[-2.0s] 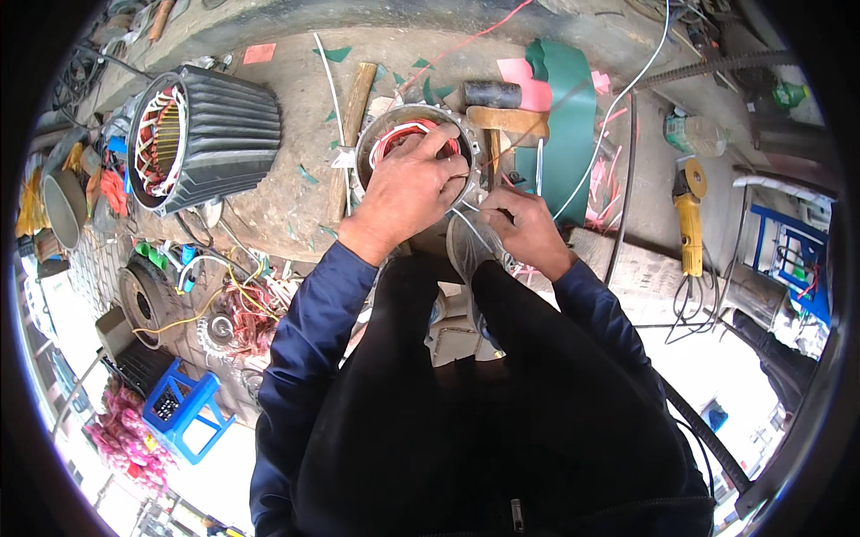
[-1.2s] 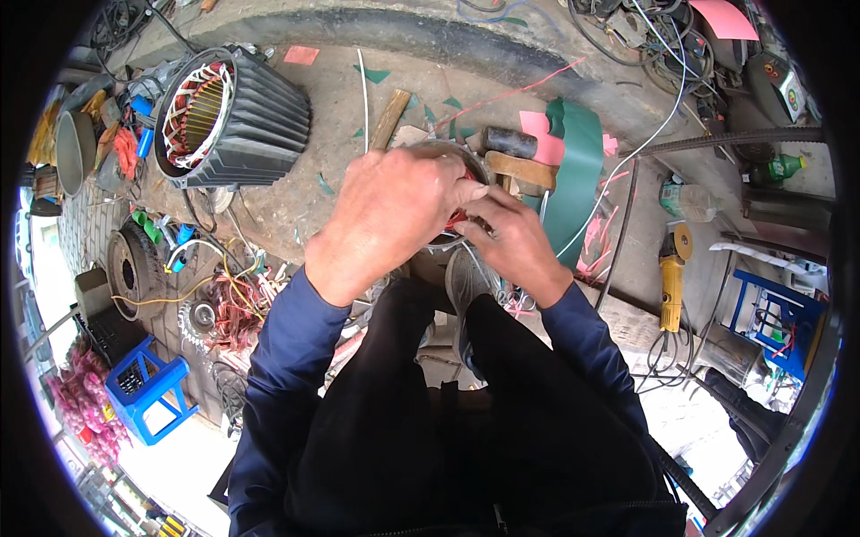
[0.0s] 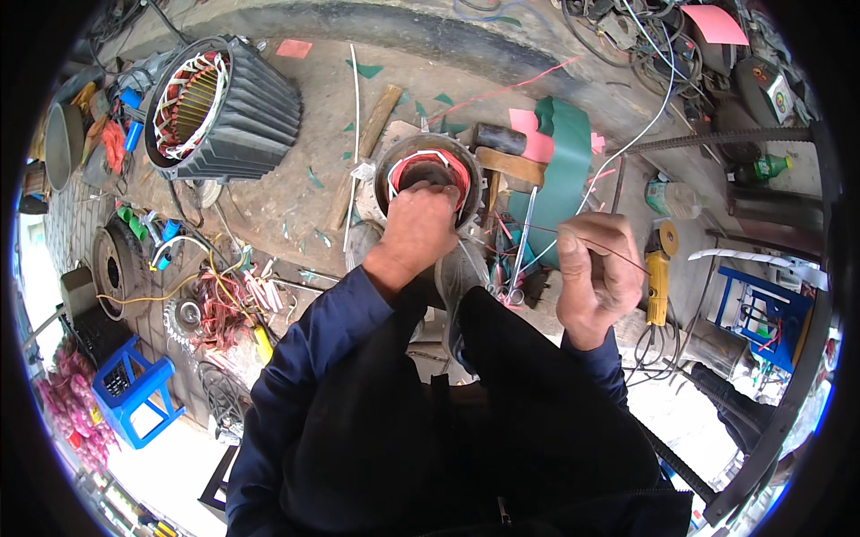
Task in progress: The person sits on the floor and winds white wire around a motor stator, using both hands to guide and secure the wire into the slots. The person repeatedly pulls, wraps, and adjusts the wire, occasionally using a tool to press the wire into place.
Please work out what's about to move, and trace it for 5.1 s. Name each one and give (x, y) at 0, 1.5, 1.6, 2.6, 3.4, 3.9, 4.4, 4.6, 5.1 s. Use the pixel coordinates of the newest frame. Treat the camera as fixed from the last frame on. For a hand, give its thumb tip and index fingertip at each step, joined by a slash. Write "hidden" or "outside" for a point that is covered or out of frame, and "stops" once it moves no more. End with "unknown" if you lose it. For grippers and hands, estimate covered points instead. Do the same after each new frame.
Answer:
long white insulating sleeving: (650, 126) (634, 211) (638, 216) (583, 240) (575, 229) (585, 236) (580, 234) (582, 236) (589, 247)
thin copper lead wire: (551, 232) (541, 135) (540, 136) (491, 142) (494, 135) (495, 135) (515, 151) hidden hidden
left hand: (447, 215)/(446, 205) (439, 211)/(432, 202) (440, 211)/(432, 203) (434, 205)/(427, 200) (436, 204)/(428, 200) (433, 205)/(427, 200) (446, 212)/(452, 190) (458, 220)/(471, 204) (453, 226)/(474, 224)
right hand: (561, 231)/(567, 226) (614, 217)/(608, 218) (622, 222)/(617, 221) (513, 252)/(525, 250) (493, 242)/(501, 236) (486, 243)/(495, 237) (484, 235)/(492, 232) (485, 235)/(494, 232) (501, 246)/(505, 237)

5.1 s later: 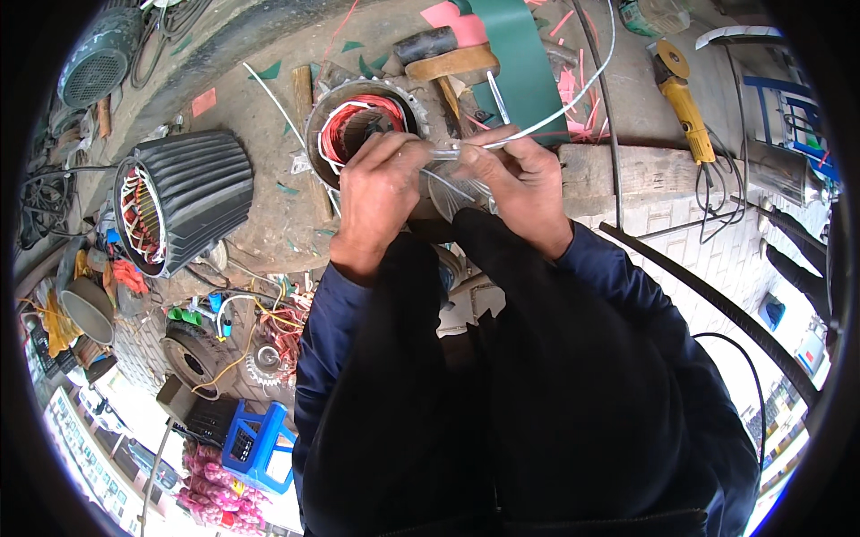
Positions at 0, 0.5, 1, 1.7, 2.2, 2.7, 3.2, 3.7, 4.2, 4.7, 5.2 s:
long white insulating sleeving: (571, 105) (563, 89) (573, 62) (575, 59) (571, 64) (566, 69) (576, 67) (613, 66) (578, 35) (580, 24) outside
steel scissors: (499, 102) (499, 102) (499, 102) (499, 102) (499, 102) (499, 102) (499, 102) (499, 102) (499, 102) (554, 145) (605, 194)
right hand: (466, 156)/(467, 143) (484, 157)/(476, 159) (471, 168)/(464, 169) (469, 172)/(464, 169) (471, 167)/(465, 168) (473, 167)/(466, 170) (502, 167)/(501, 164) (541, 160)/(546, 163) (525, 195)/(534, 189) (539, 211)/(543, 208) (604, 279)/(600, 249)

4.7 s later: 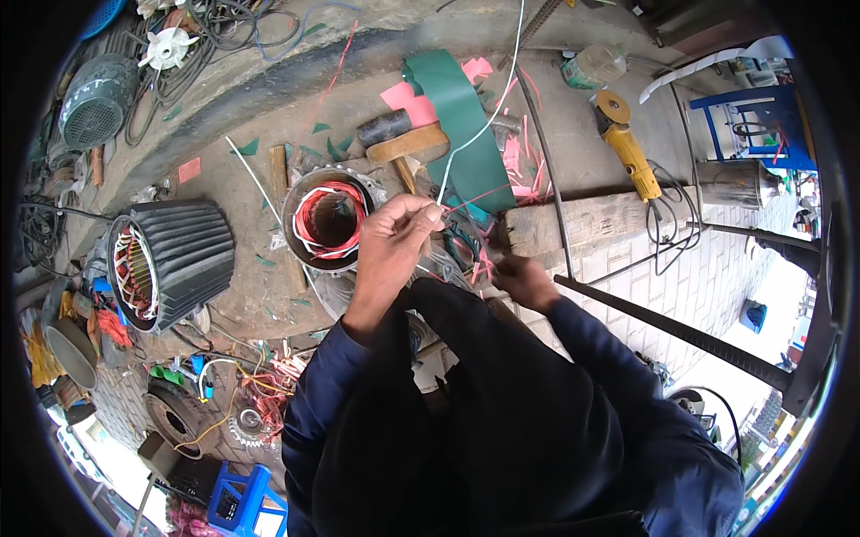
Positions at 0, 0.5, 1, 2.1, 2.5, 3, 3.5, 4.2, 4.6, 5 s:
long white insulating sleeving: (494, 114) (489, 89) (488, 102) (465, 30) stops
steel scissors: (483, 216) (525, 255) (491, 266) (510, 269) (502, 239) (466, 253) stops
short white sleeve piece: hidden hidden hidden (346, 176) (400, 200) (469, 231) (416, 183) (596, 132) stops
thin copper lead wire: hidden hidden hidden hidden hidden hidden (462, 113) (478, 163) stops
left hand: (437, 207)/(438, 209) (410, 187)/(411, 186) (423, 197)/(419, 198) (346, 184)/(355, 185) (431, 238)/(431, 233) (457, 233)/(456, 230) (408, 193)/(407, 183) (446, 176)/(448, 173) (451, 179)/(450, 187) (451, 179)/(451, 188)
right hand: (494, 272)/(499, 269) (554, 325)/(548, 300) (545, 320)/(522, 301) (535, 321)/(538, 308) (490, 273)/(500, 262) (497, 247)/(495, 239) (396, 220)/(397, 210) (577, 126)/(554, 120) (573, 138)/(554, 126) (569, 138)/(555, 126)

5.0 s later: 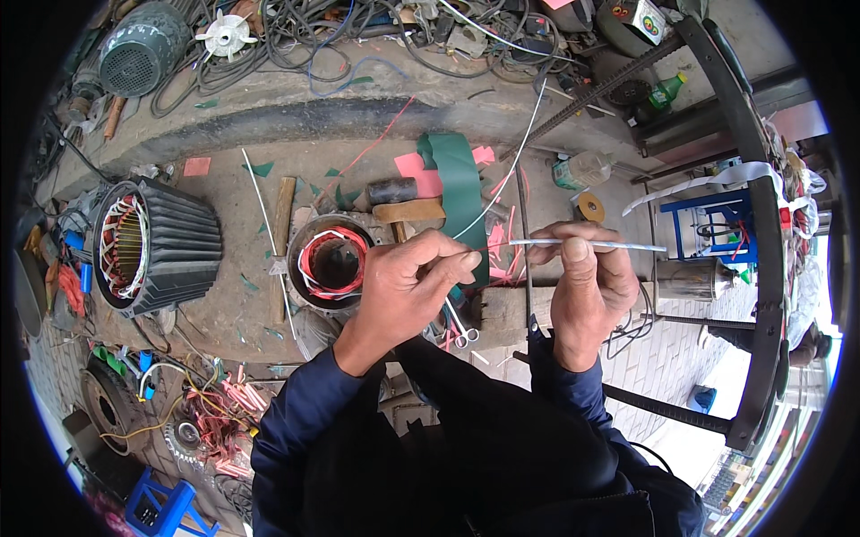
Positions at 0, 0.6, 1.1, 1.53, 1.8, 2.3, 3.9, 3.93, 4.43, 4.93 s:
short white sleeve piece: (587, 242) (587, 244) (592, 244) (555, 247) (545, 258) (558, 246) (417, 294) (416, 294) (414, 276) (408, 285)
thin copper lead wire: (493, 246) (496, 252) (501, 252) (484, 264) (457, 271) (460, 271) (444, 307) (443, 307) (449, 304) (429, 306)
left hand: (468, 253)/(465, 260) (472, 257)/(467, 263) (472, 258)/(467, 266) (467, 275)/(467, 271) (423, 292)/(423, 283) (414, 291)/(417, 283) (490, 358)/(486, 351) (490, 360)/(486, 353) (493, 380)/(489, 368) (474, 384)/(476, 374)
right hand: (569, 240)/(560, 229) (562, 243)/(557, 239) (573, 240)/(567, 242) (529, 250)/(528, 251) (507, 261)/(507, 258) (511, 247)/(514, 257) (389, 291)/(393, 285) (388, 292)/(392, 286) (386, 278)/(389, 276) (417, 286)/(414, 281)

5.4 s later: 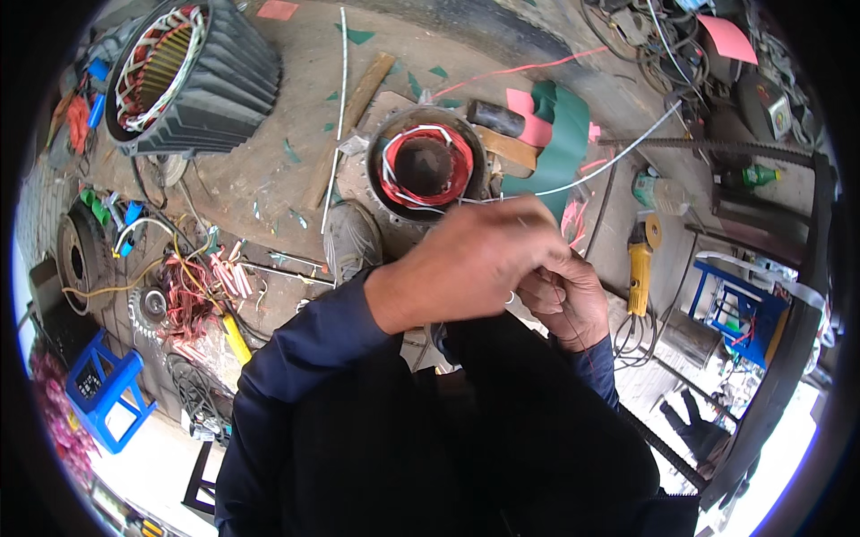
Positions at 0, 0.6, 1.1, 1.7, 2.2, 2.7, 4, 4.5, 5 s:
short white sleeve piece: (477, 219) (464, 210) (469, 214) (465, 197) (465, 188) (466, 190) (466, 194) (468, 190) (476, 196)
thin copper lead wire: (562, 302) (447, 256) (449, 231) (440, 215) (456, 163) (459, 159) (472, 173) (466, 165) (457, 173)
left hand: (530, 256)/(553, 251) (464, 185)/(475, 183) (445, 239)/(448, 237) (430, 230)/(425, 234) (430, 141)/(433, 141) (432, 148)/(434, 147) (440, 170)/(447, 166) (433, 175)/(437, 173) (427, 189)/(434, 185)
right hand: (545, 247)/(526, 250) (451, 306)/(447, 305) (421, 281)/(420, 274) (479, 185)/(480, 178) (480, 173)/(484, 166) (482, 176)/(485, 170) (488, 187)/(489, 182) (487, 178)/(486, 171) (495, 229)/(499, 226)

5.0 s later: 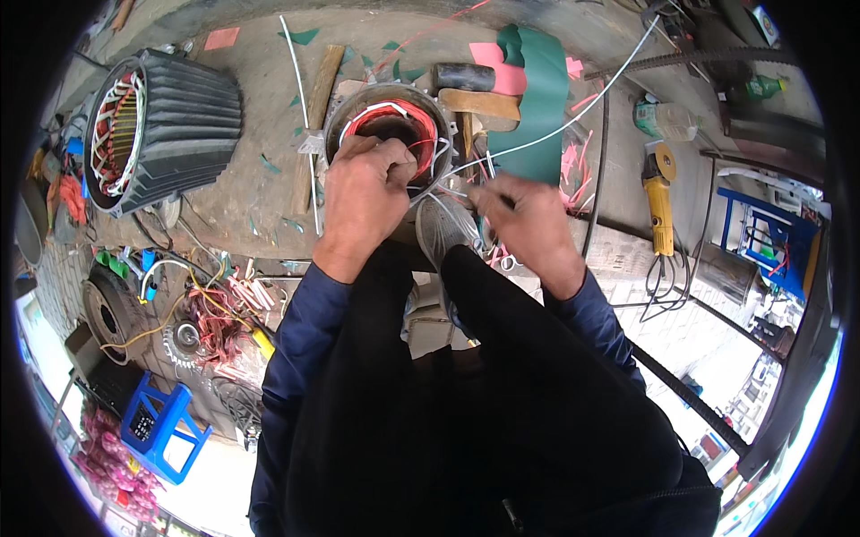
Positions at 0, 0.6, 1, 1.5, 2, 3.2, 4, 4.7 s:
short white sleeve piece: (438, 158) (438, 158) (432, 162) (425, 166) (423, 171) hidden hidden hidden
left hand: (398, 167)/(403, 162) (412, 188)/(406, 174) (421, 148)/(422, 145) (405, 168)/(414, 160) (401, 168)/(402, 164) (416, 175)/(414, 165) (416, 174)/(405, 173) (413, 161)/(381, 148)
right hand: (478, 192)/(484, 187) (454, 211)/(453, 203) (464, 228)/(467, 224) (498, 255)/(500, 253) (454, 206)/(445, 199) (471, 214)/(468, 212) (430, 193)/(426, 192) (434, 202)/(436, 202)

